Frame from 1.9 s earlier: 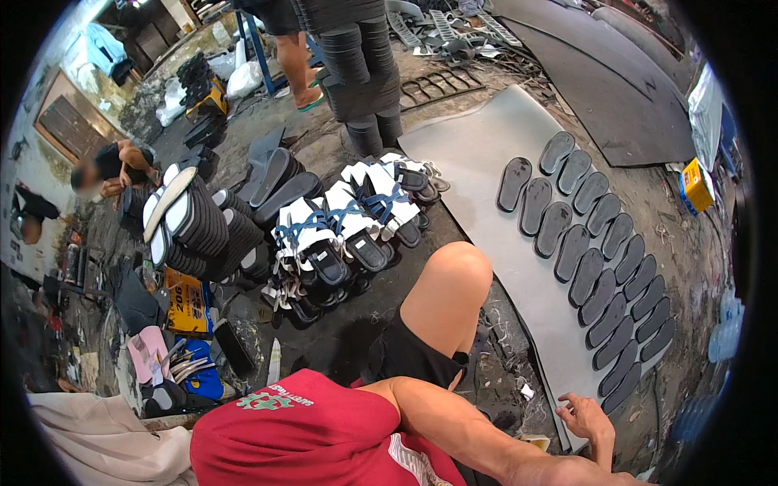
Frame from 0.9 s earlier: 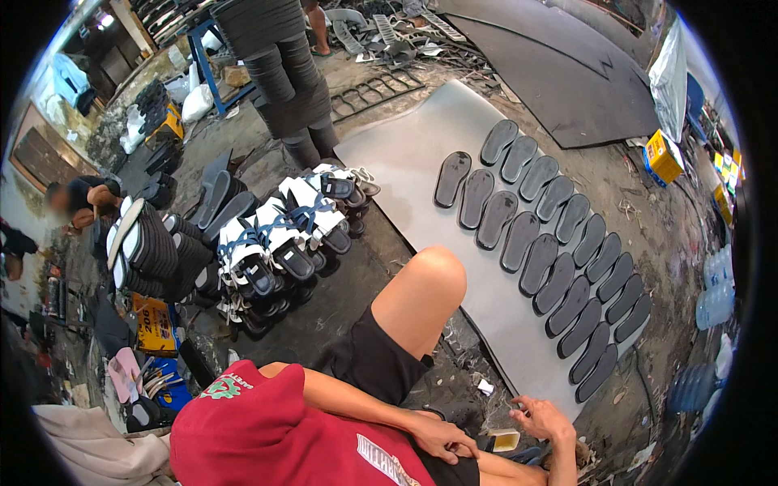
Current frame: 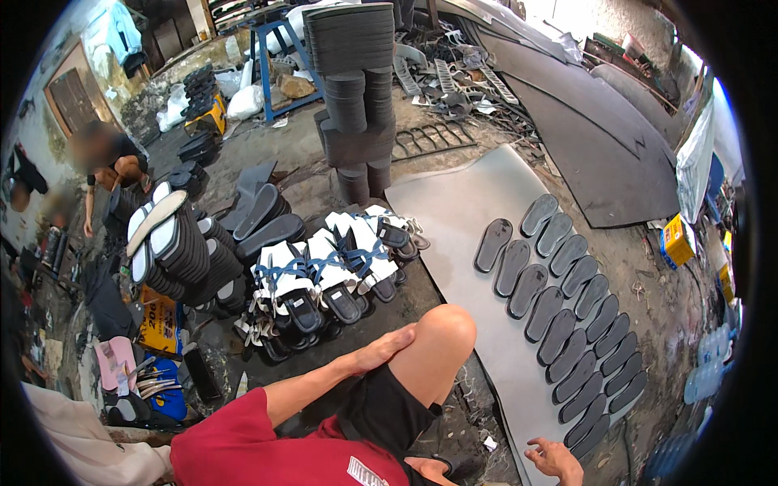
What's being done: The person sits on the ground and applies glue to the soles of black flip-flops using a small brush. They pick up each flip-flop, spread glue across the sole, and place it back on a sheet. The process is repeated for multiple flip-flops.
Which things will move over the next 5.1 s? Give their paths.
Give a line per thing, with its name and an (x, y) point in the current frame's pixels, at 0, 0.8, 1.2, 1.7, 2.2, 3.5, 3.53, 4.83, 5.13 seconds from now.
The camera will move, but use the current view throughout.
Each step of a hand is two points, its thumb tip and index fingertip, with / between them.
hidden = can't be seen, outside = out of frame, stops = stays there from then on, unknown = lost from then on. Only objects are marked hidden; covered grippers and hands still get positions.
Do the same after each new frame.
black flip-flop sole: hidden hidden hidden hidden hidden hidden hidden (603, 304) (591, 360)
black flip-flop sole: hidden hidden hidden hidden hidden hidden hidden (620, 320) (598, 374)
black flip-flop sole: hidden hidden hidden hidden hidden hidden hidden (627, 326) (600, 378)
black flip-flop sole: hidden hidden hidden hidden hidden hidden hidden (635, 331) (604, 384)
black flip-flop sole: (271, 234) (271, 234) (271, 234) (271, 234) (271, 234) (272, 238) (272, 236) (646, 340) (608, 389)
left hand: (415, 332)/(429, 321) (404, 329)/(423, 349) (393, 336)/(397, 342) (393, 309)/(390, 309) (270, 213)/(266, 208) (270, 235)/(275, 226) (269, 232)/(275, 223) (593, 272)/(628, 284) (589, 392)/(583, 351)
right hand: (525, 455)/(531, 446) (526, 458)/(532, 450) (555, 458)/(559, 448) (610, 447)/(613, 445) (580, 441)/(582, 436) (567, 471)/(567, 473) (566, 471)/(566, 473) (565, 402)/(630, 352) (564, 419)/(609, 406)

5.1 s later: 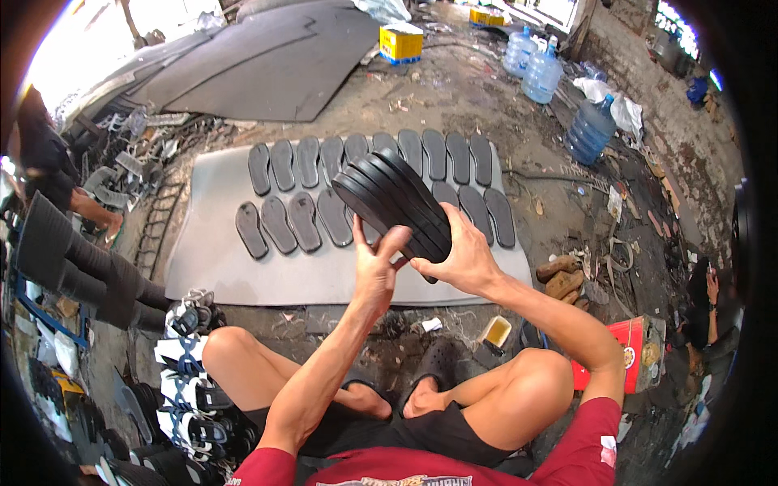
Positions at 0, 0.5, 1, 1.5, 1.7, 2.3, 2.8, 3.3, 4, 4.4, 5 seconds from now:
black flip-flop sole: (368, 209) (374, 271) (374, 288) (380, 305) (358, 288) (381, 287) (364, 294) (378, 292) (465, 326) (468, 317) (438, 307)
black flip-flop sole: (383, 209) (380, 265) (382, 283) (396, 297) (382, 286) (406, 279) (430, 284) (430, 264) stops
black flip-flop sole: (395, 207) (393, 265) (394, 285) (414, 295) (426, 288) (426, 284) hidden hidden hidden hidden hidden
black flip-flop sole: (407, 203) (404, 262) (405, 283) (425, 294) (433, 289) hidden hidden hidden hidden hidden hidden
black flip-flop sole: (418, 199) (413, 259) (413, 280) (434, 290) (443, 283) hidden hidden hidden hidden hidden hidden
flat dark glue spreader: hidden hidden hidden (490, 348) (490, 348) (490, 348) (490, 348) (486, 359) (509, 354) (513, 320) (510, 313)
left hand: (395, 228)/(364, 209) (405, 268)/(400, 260) (396, 289)/(399, 283) (399, 301)/(407, 305) (371, 291)/(391, 291) (387, 292)/(401, 293) (341, 279)/(375, 281) (359, 277)/(390, 278) (464, 309)/(476, 321) (467, 299)/(482, 312) (419, 288)/(451, 296)
right hand: (414, 265)/(444, 203) (415, 282)/(433, 263) (398, 323)/(420, 279) (425, 320)/(437, 296) (424, 316)/(449, 287) (397, 322)/(412, 291) (421, 320)/(438, 298) (484, 372)/(494, 371) (517, 356)/(511, 352) (521, 324)/(515, 319) (506, 318)/(513, 314)

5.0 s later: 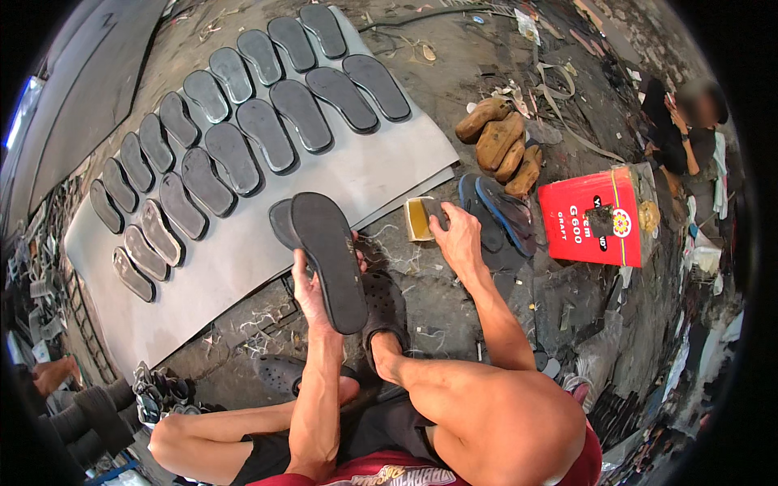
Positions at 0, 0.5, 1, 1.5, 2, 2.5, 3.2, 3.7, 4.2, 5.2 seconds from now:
black flip-flop sole: (331, 260) (317, 268) (333, 264) (338, 257) (337, 276) (310, 268) (304, 251) (293, 237) (274, 238) (429, 149)
flat dark glue spreader: (435, 215) (427, 215) (427, 261) (370, 201) (318, 220) (316, 260) (297, 211) (275, 252) (408, 183) (499, 208)
left hand: (292, 251)/(341, 233) (283, 257)/(321, 241) (299, 250)/(336, 238) (303, 251)/(321, 221) (299, 255)/(335, 238) (281, 251)/(317, 233) (268, 231)/(301, 211) (261, 221)/(291, 209) (246, 218)/(248, 202) (348, 211)/(290, 206)
right hand: (435, 215)/(442, 205) (433, 210)/(441, 207) (437, 247)/(441, 242) (371, 200)/(373, 184) (357, 234)/(319, 225) (356, 250)/(338, 230) (313, 213)/(304, 195) (312, 243)/(293, 229) (445, 177)/(433, 163) (514, 210)/(507, 204)

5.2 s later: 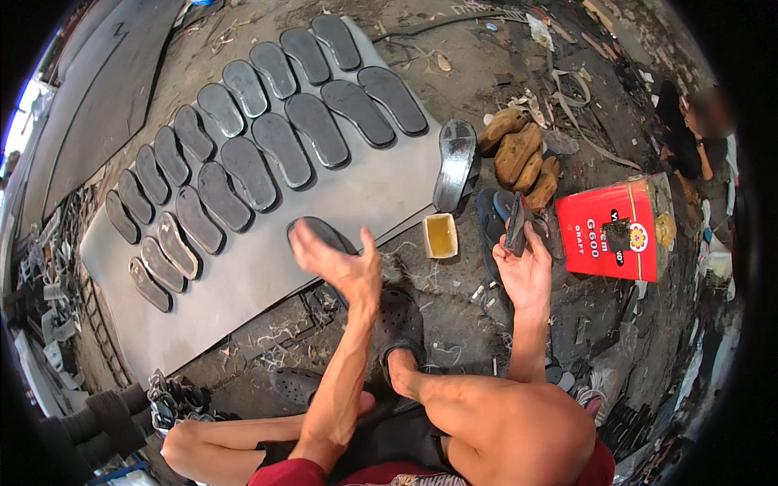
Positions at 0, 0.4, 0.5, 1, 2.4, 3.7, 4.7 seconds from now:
black flip-flop sole: (323, 236) (285, 256) (321, 261) (356, 277) (340, 296) (277, 278) (354, 209)
black flip-flop sole: hidden (303, 273) (303, 273) (303, 273) (303, 273) (303, 273) (287, 267)
flat dark glue spreader: (517, 226) (462, 224) (439, 226) (389, 243) (347, 229) (394, 269) (438, 227)
left hand: (365, 228)/(306, 224) (325, 262)/(291, 257) (336, 264)/(321, 251) (339, 277)/(370, 256) (305, 260)/(350, 253) (255, 247)/(294, 232) (341, 268)/(279, 270)
right hand: (532, 225)/(525, 219) (475, 219)/(469, 209) (456, 219)/(447, 208) (389, 232)/(392, 227) (363, 240)/(347, 223) (401, 268)/(388, 245) (452, 221)/(445, 209)

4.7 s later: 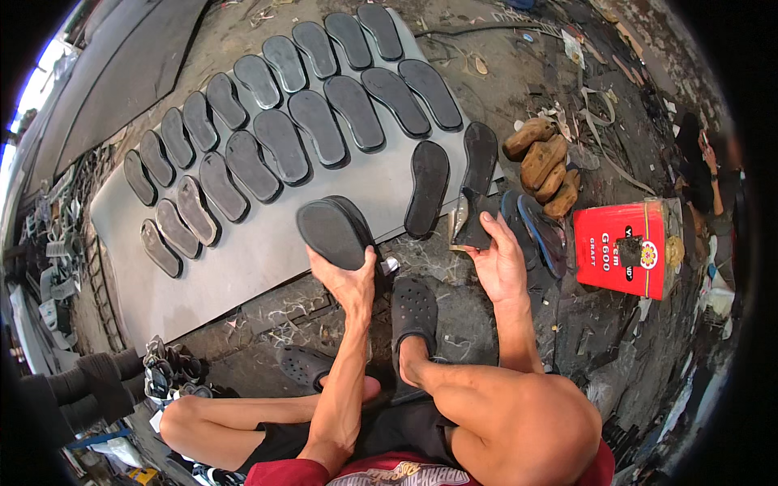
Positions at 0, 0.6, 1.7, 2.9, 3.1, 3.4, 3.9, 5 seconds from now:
black flip-flop sole: (331, 234) (370, 263) (353, 275) (348, 259) (318, 249) (305, 265) (384, 195) (380, 198)
black flip-flop sole: (357, 221) (357, 221) (357, 221) (357, 221) (357, 221) (357, 221) (357, 221) (257, 268)
flat dark glue spreader: (473, 220) (405, 227) (385, 243) (355, 212) (346, 277) (415, 249) (485, 224) (450, 227)
left hand: (369, 250)/(305, 244) (343, 253)/(379, 238) (327, 247)/(368, 236) (316, 226)/(359, 216) (291, 225)/(328, 211) (272, 245)/(301, 222) (359, 177)/(378, 179) (264, 275)/(241, 277)
right hand: (488, 216)/(481, 204) (407, 221)/(406, 219) (407, 252)/(384, 239) (369, 233)/(351, 216) (369, 283)/(348, 265) (425, 251)/(416, 228) (499, 220)/(496, 214) (465, 223)/(461, 213)

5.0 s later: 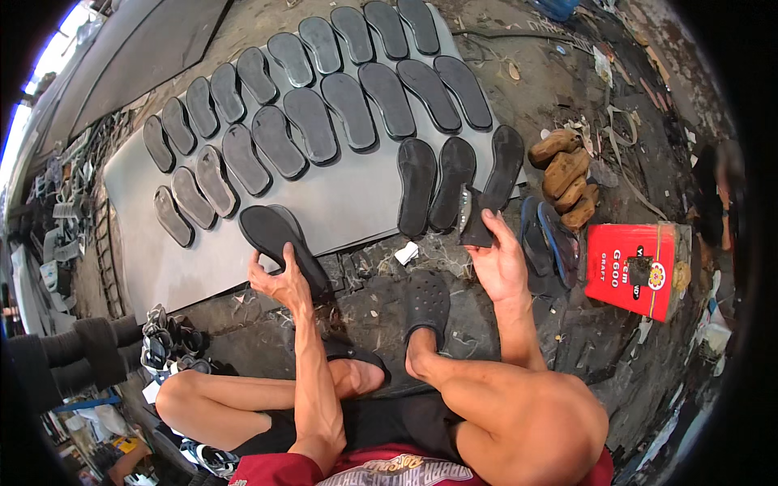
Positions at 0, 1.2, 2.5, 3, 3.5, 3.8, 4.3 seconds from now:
black flip-flop sole: (275, 239) (382, 265) (368, 237) (339, 221) (350, 206) (358, 199) (366, 204)
flat dark glue spreader: (475, 217) (367, 223) (364, 196) (359, 263) (482, 209) (466, 218) (402, 220)
left hand: (280, 248)/(257, 247) (348, 233)/(390, 225) (330, 207)/(369, 199) (304, 201)/(343, 194) (327, 190)/(352, 180) (341, 179)/(357, 170) (363, 178)/(367, 167)
right hand: (490, 215)/(487, 206) (408, 234)/(371, 230) (379, 208)/(363, 191) (378, 267)/(359, 252) (495, 204)/(485, 185) (474, 213)/(465, 196) (412, 226)/(402, 209)

